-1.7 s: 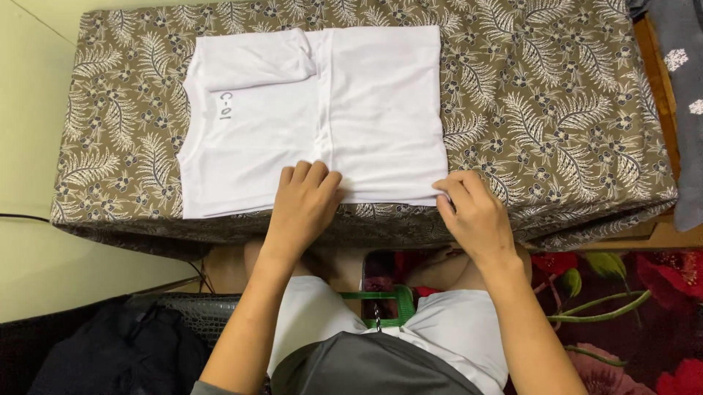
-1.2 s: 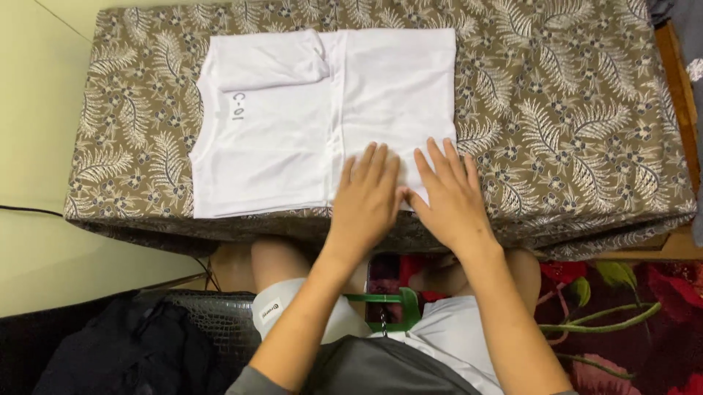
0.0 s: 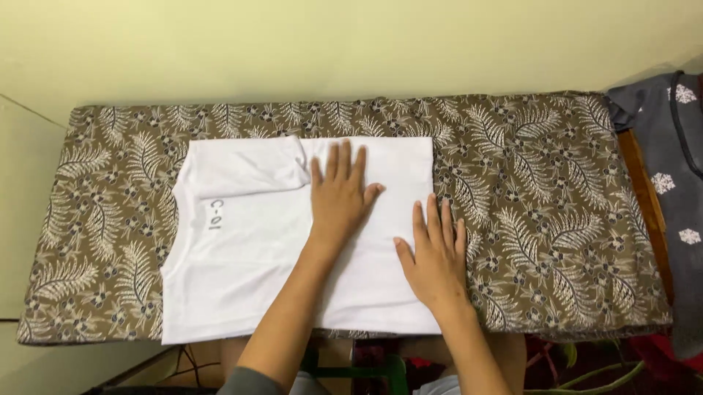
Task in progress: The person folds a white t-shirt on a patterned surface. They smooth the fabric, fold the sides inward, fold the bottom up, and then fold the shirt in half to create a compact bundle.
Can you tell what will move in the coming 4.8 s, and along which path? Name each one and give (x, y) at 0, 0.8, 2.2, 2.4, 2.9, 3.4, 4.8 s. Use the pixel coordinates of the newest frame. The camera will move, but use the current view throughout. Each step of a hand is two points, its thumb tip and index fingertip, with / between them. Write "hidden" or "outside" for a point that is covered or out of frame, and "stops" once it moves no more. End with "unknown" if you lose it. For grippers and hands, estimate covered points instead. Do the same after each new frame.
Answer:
white t-shirt: (302, 236) (307, 231) (311, 242) (311, 239) (304, 245) (323, 248) (308, 238)
left hand: (381, 183)/(362, 150) (428, 143)/(428, 148) (356, 175)/(341, 145) (355, 175)/(341, 145) (358, 201)/(347, 156) (362, 275)/(343, 236) (407, 154)/(404, 140)
right hand: (397, 237)/(416, 205) (399, 240)/(424, 204) (435, 144)/(430, 126) (411, 175)/(422, 146) (439, 313)/(434, 276) (453, 329)/(445, 306) (410, 307)/(413, 279)

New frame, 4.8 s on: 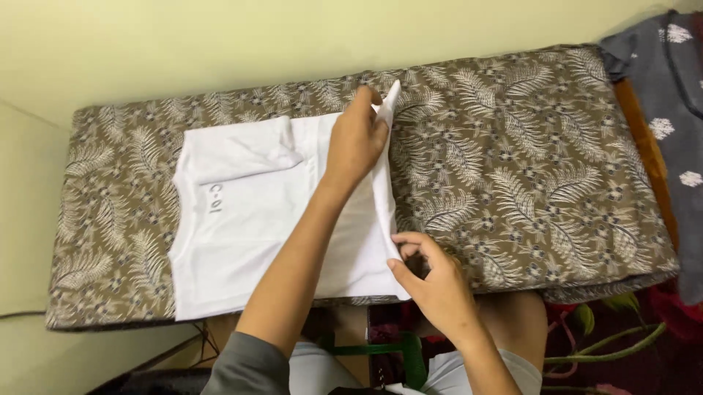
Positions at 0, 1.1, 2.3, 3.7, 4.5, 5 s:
white t-shirt: (290, 208) (259, 220) (227, 211) (230, 213) (239, 219) (317, 212)
left hand: (382, 119)/(378, 105) (204, 167)/(201, 174) (185, 280)/(173, 297) (215, 274)/(190, 259) (190, 292)/(170, 282) (181, 201)/(148, 172)
right hand: (393, 267)/(396, 241) (292, 139)/(294, 120) (274, 305)/(265, 269) (276, 224)/(267, 205) (266, 139)/(277, 125) (438, 219)/(439, 168)

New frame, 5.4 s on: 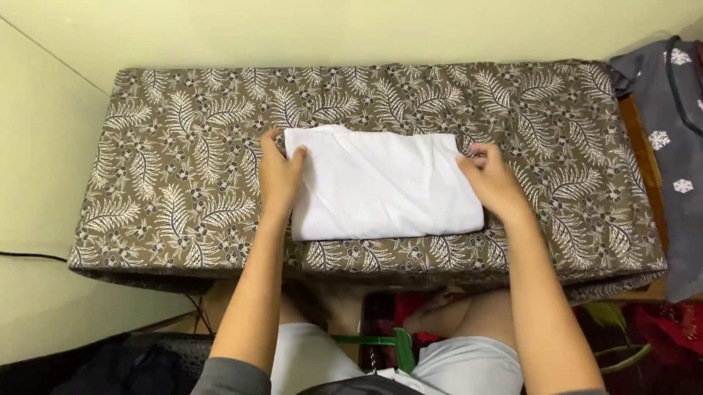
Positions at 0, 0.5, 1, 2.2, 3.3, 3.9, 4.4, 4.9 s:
left hand: (305, 149)/(279, 132) (295, 153)/(283, 134) (299, 150)/(286, 134) (294, 138)/(287, 140) (311, 224)/(296, 229) (300, 228)/(287, 229) (295, 198)/(290, 207) (297, 181)/(293, 192)
right hand: (454, 156)/(471, 151) (451, 132)/(460, 116) (414, 158)/(427, 149) (461, 114)/(462, 120) (494, 221)/(489, 214) (478, 221)/(488, 217) (483, 181)/(489, 183) (478, 161)/(481, 165)

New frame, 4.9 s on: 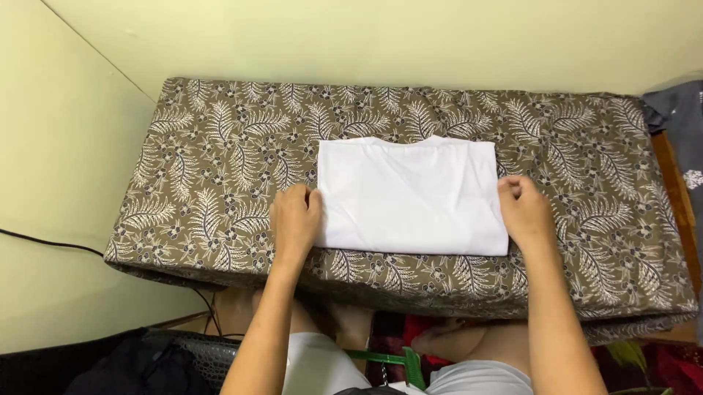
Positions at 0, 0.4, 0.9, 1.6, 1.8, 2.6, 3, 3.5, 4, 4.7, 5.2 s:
left hand: (318, 193)/(314, 203) (315, 177)/(311, 194) (315, 162)/(311, 168) (318, 154)/(311, 157) (317, 147)/(315, 152) (479, 226)/(477, 190) (505, 198)/(495, 165) (439, 179)/(437, 157) (317, 163)/(306, 148) (318, 158)/(306, 141) (355, 218)/(331, 193)
right hand: (501, 183)/(503, 187) (491, 171)/(497, 177) (495, 154)/(499, 160) (487, 163)/(502, 154) (486, 159)/(495, 149) (495, 243)/(504, 244) (489, 242)/(501, 242) (509, 175)/(503, 176) (477, 147)/(478, 147) (486, 148)/(490, 138) (457, 204)/(473, 178)

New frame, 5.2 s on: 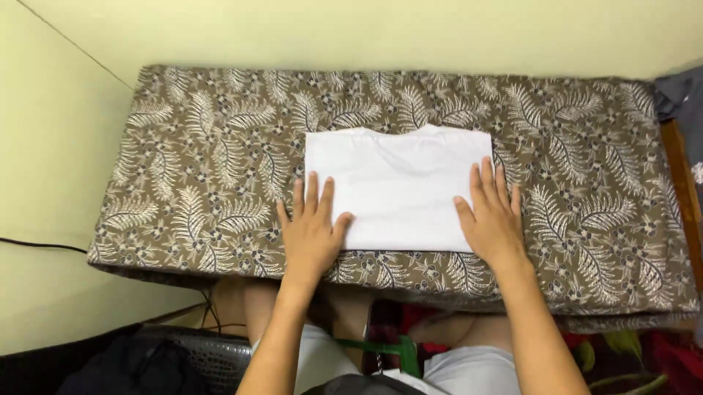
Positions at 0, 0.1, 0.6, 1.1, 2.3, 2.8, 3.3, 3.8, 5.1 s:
left hand: (352, 207)/(328, 181) (335, 206)/(315, 182) (391, 250)/(388, 219) (307, 240)/(297, 219) (309, 236)/(302, 243) (321, 142)/(311, 141) (312, 144)/(306, 148) (383, 175)/(369, 150) (424, 254)/(419, 213)
right hand: (457, 194)/(474, 167) (468, 192)/(482, 169) (395, 253)/(400, 216) (431, 253)/(440, 226) (317, 123)/(318, 119) (480, 146)/(482, 133) (481, 142)/(485, 143) (445, 168)/(448, 144) (490, 253)/(499, 227)

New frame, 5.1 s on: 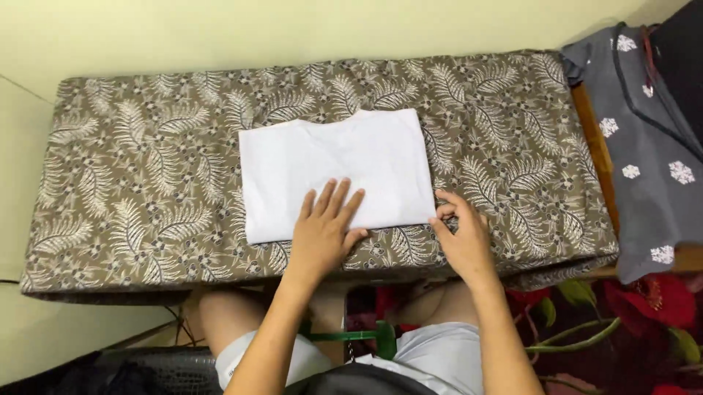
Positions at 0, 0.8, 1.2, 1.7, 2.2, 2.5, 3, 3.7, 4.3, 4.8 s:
white t-shirt: (336, 178) (339, 175) (345, 180) (345, 180) (345, 180) (345, 180) (345, 180) (346, 179) (350, 178) (354, 223)
left hand: (369, 229)/(361, 192) (303, 233)/(275, 196) (283, 237)/(253, 205) (323, 173)/(320, 145) (312, 151)/(280, 130) (264, 163)/(235, 140) (318, 221)/(300, 188) (273, 238)/(272, 228) (256, 225)/(262, 221) (188, 161)/(207, 163)
right hand: (433, 221)/(438, 196) (385, 207)/(405, 173) (424, 207)/(442, 177) (336, 170)/(342, 137) (356, 141)/(376, 117) (415, 134)/(430, 105) (404, 205)/(405, 179) (436, 222)/(437, 204) (452, 200)/(449, 192) (488, 133)/(484, 124)

